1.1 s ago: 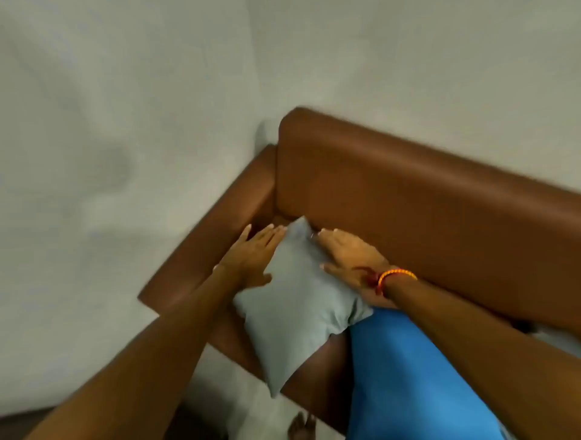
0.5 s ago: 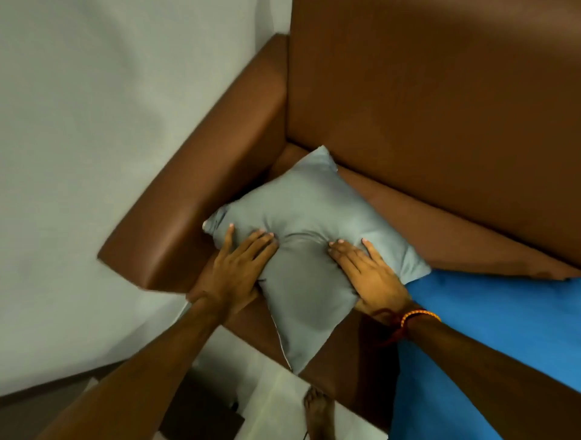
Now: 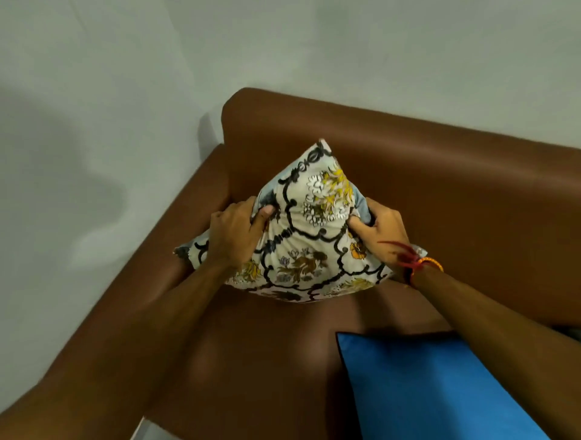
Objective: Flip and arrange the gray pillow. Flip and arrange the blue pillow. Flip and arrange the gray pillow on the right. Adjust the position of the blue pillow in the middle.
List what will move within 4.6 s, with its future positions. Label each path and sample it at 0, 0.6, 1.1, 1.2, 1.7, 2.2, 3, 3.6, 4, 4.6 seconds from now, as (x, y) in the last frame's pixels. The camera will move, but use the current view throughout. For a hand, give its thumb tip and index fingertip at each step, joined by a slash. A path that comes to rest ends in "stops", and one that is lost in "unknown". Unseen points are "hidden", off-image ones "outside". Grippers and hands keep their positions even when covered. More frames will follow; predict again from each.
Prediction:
gray and cream floral pillow: (301, 238) (307, 232) (283, 228) stops
blue patterned pillow: (431, 390) (431, 390) (449, 439) (448, 439) (508, 393) (484, 275) (504, 278) stops
left hand: (268, 204)/(260, 210) (318, 238)/(307, 215) outside/(407, 417) outside/(409, 415) (462, 381)/(447, 337) (468, 226)/(436, 233) (537, 414)/outside outside outside outside
right hand: (348, 215)/(353, 219) (392, 262)/(402, 231) outside outside outside (577, 253)/(554, 249) outside outside outside outside

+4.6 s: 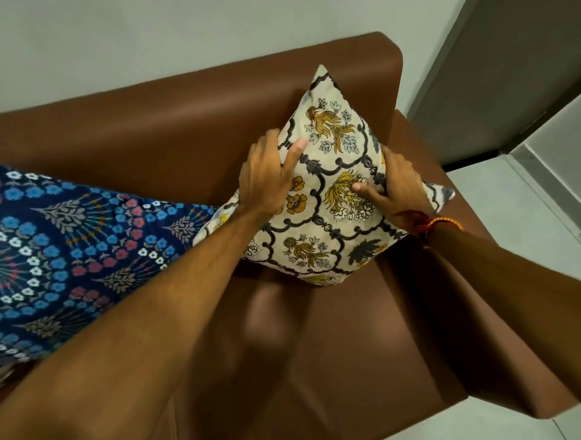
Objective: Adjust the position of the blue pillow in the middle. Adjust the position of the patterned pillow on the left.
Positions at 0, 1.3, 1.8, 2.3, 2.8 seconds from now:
blue patterned pillow: (68, 254) (39, 302) (51, 284) (61, 274) (24, 288)
gray and cream floral pillow: (322, 195) (285, 211) stops
left hand: (300, 139)/(284, 136) outside outside (46, 248)/outside outside
right hand: (352, 182)/(379, 146) (207, 232)/(198, 244) (154, 237)/(173, 209) (111, 239)/(132, 195) outside

